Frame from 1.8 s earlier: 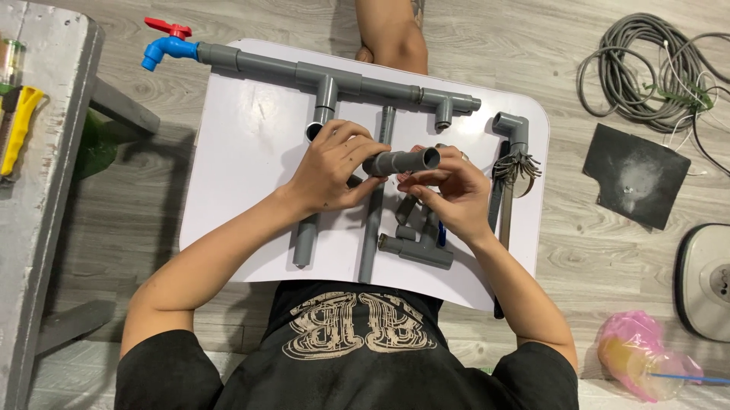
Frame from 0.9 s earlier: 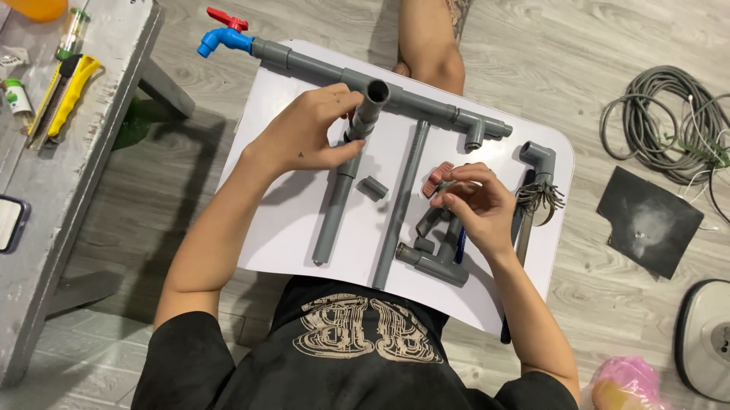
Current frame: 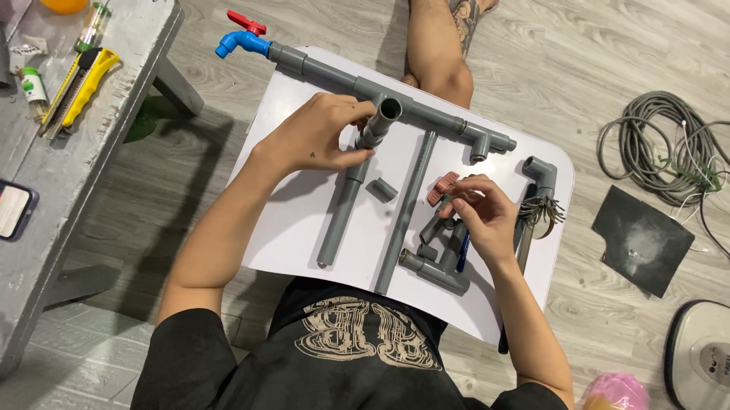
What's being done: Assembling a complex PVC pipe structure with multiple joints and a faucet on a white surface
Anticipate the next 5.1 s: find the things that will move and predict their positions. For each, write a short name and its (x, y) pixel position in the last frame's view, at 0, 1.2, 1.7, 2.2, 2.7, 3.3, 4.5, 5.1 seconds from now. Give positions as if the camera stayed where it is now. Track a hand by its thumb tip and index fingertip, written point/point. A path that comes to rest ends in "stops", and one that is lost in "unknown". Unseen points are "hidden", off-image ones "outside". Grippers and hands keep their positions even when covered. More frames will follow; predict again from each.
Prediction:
grey PVC pipe with coupling: (379, 124) (371, 120) (369, 121) (370, 118) (369, 116) (368, 115) (368, 124) (361, 122)
left hand: (365, 149)/(384, 109) (373, 154)/(370, 132) (370, 159)/(368, 136) (360, 167)/(387, 93) (399, 111)/(378, 130) (397, 113)/(379, 133) (335, 137)/(382, 104) (383, 151)/(379, 151)

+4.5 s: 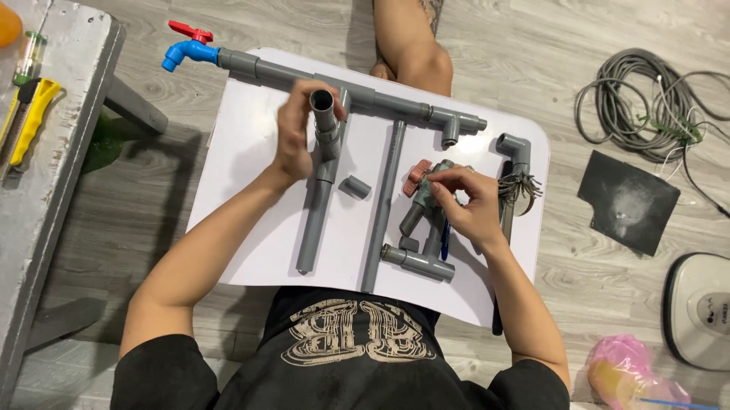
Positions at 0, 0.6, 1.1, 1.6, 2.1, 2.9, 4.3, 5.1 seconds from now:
grey PVC pipe with coupling: (326, 121) (324, 118) (328, 118) (329, 119) (331, 118) (333, 112) (340, 107) (452, 191)
left hand: (290, 139)/(340, 97) (351, 146)/(347, 146) (349, 146)/(349, 140) (353, 142)/(346, 141) (356, 143)/(348, 143) (373, 127)/(349, 136) (357, 142)/(350, 139) (369, 151)/(352, 154)
right hand: (432, 182)/(428, 176) (429, 183)/(423, 179) (429, 183)/(423, 179) (425, 183)/(420, 178) (376, 171)/(382, 122) (327, 122)/(307, 110) (332, 108)/(329, 100) (437, 197)/(451, 163)

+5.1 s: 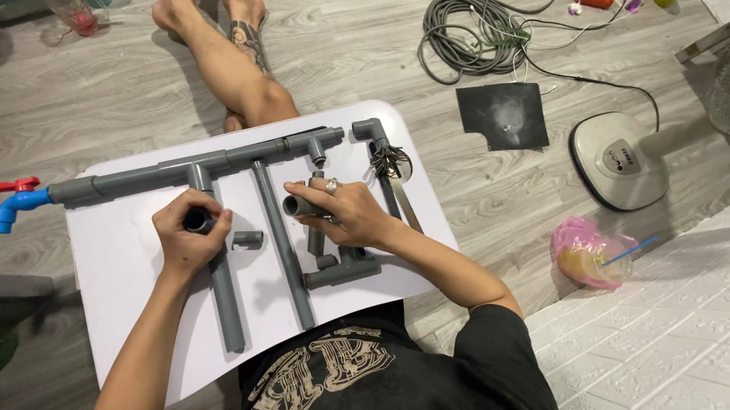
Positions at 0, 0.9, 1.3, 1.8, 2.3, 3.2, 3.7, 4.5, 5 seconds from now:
grey PVC pipe with coupling: (306, 206) (311, 226) (318, 213) (305, 218) (306, 214) (343, 182) (346, 180) (338, 180) (335, 192)
short plain grey PVC pipe stub: (248, 239) hidden hidden (237, 224) (222, 233) hidden hidden (222, 225) (222, 225)
left hand: (232, 206)/(217, 217) (261, 239)/(258, 233) (264, 224)/(269, 217) (259, 226)/(252, 212) (253, 233)/(242, 218) (251, 220)/(256, 216) (254, 214)/(260, 211) (302, 264)/(282, 249) (326, 287)/(314, 278)
right hand: (299, 217)/(287, 184) (312, 215)/(297, 212) (306, 219)/(315, 210) (311, 229)/(324, 217) (317, 222)/(330, 215) (338, 188)/(356, 168) (342, 183)/(335, 160) (314, 193)/(312, 176) (309, 205)/(312, 193)

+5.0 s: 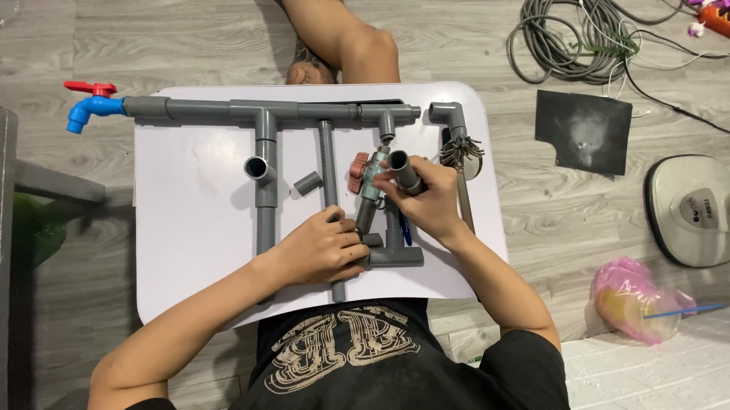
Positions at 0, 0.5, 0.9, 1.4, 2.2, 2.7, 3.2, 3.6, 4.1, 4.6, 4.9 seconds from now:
grey PVC pipe with coupling: (406, 173) (422, 172) (444, 167) (421, 181) (413, 190) (422, 181) (429, 177) (415, 179) (394, 189) (379, 190) (378, 190)
grey PVC tee fitting: (396, 254) (407, 254) (358, 181) (358, 171) (362, 184) (369, 171) (379, 174) (371, 183) (365, 200) (352, 197) (353, 197)
short grey PVC pipe with brownish rim: (360, 252) (363, 248) (302, 186) (306, 179) (305, 191) (306, 181) (312, 186) (305, 176) (300, 164) stops
narrow grey PVC connector pipe: (392, 215) (405, 215) (355, 132) (354, 148) (356, 127) (364, 113) (366, 119) (348, 137) hidden hidden hidden
left hand: (367, 265)/(358, 252) (365, 252)/(371, 245) (300, 194)/(298, 178) (306, 179)/(305, 165) (319, 194)/(318, 186) (314, 185)/(311, 179) (305, 174)/(300, 174) (310, 181)/(302, 160) (338, 200)/(342, 177) (328, 200)/(328, 178) (327, 203)/(322, 189)
right hand: (375, 180)/(383, 168) (389, 172)/(397, 168) (433, 173)/(419, 156) (382, 188)/(399, 161) (375, 196)/(382, 179) (386, 183)/(391, 165) (394, 177)/(401, 163) (377, 182)/(383, 163) (371, 200)/(360, 181) (353, 204)/(355, 153) (355, 206)/(358, 163)

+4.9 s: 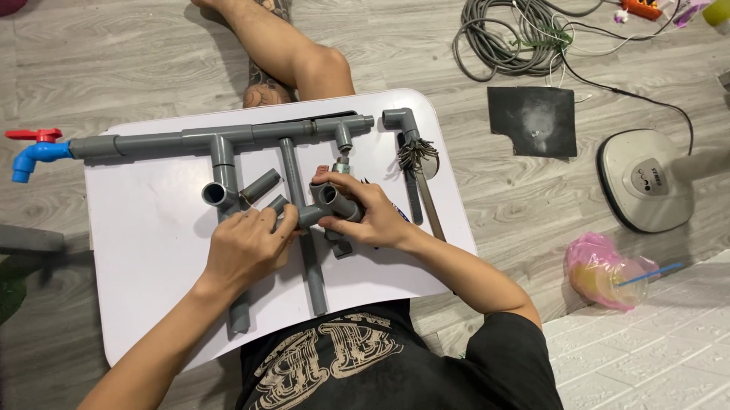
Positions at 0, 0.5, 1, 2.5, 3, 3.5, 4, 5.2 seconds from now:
grey PVC pipe with coupling: (340, 203) (364, 189) (358, 193) (341, 218) (363, 197) (359, 195) (356, 196) (372, 182)
grey PVC tee fitting: (316, 213) (334, 184) (330, 192) (316, 225) (150, 162) (165, 185) (175, 199) (175, 214)
narrow grey PVC connector pipe: hidden (279, 207) (271, 210) hidden (254, 220) stops
left hand: (294, 223)/(286, 209) (278, 208)/(269, 195) (275, 221)/(272, 208) (303, 236)/(303, 219) (137, 175)/(110, 131) (197, 186)/(201, 192) (183, 197)/(149, 212) (287, 209)/(261, 192)
right hand: (320, 222)/(315, 179) (335, 197)/(347, 160) (335, 200)/(345, 166) (323, 241)/(327, 191) (335, 209)/(336, 181) (333, 205)/(333, 181) (335, 212)/(331, 185) (371, 191)/(350, 172)

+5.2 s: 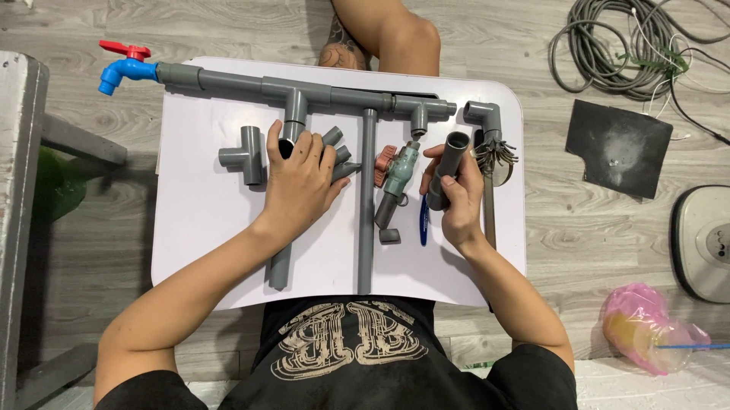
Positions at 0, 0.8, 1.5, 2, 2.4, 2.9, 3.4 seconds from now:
grey PVC pipe with coupling: (447, 170) (438, 171) (432, 169) (424, 167) (413, 174) (438, 165) (442, 173)
left hand: (346, 176)/(326, 153) (344, 167)/(327, 147) (337, 173)/(367, 174) (334, 165)/(366, 150) (344, 167)/(360, 162) (349, 177)/(357, 164) (342, 193)/(352, 173)
right hand: (444, 179)/(425, 155) (437, 177)/(417, 155) (424, 170)/(429, 150) (421, 175)/(433, 156) (417, 183)/(422, 165) (451, 166)/(443, 156) (451, 162)/(442, 158)

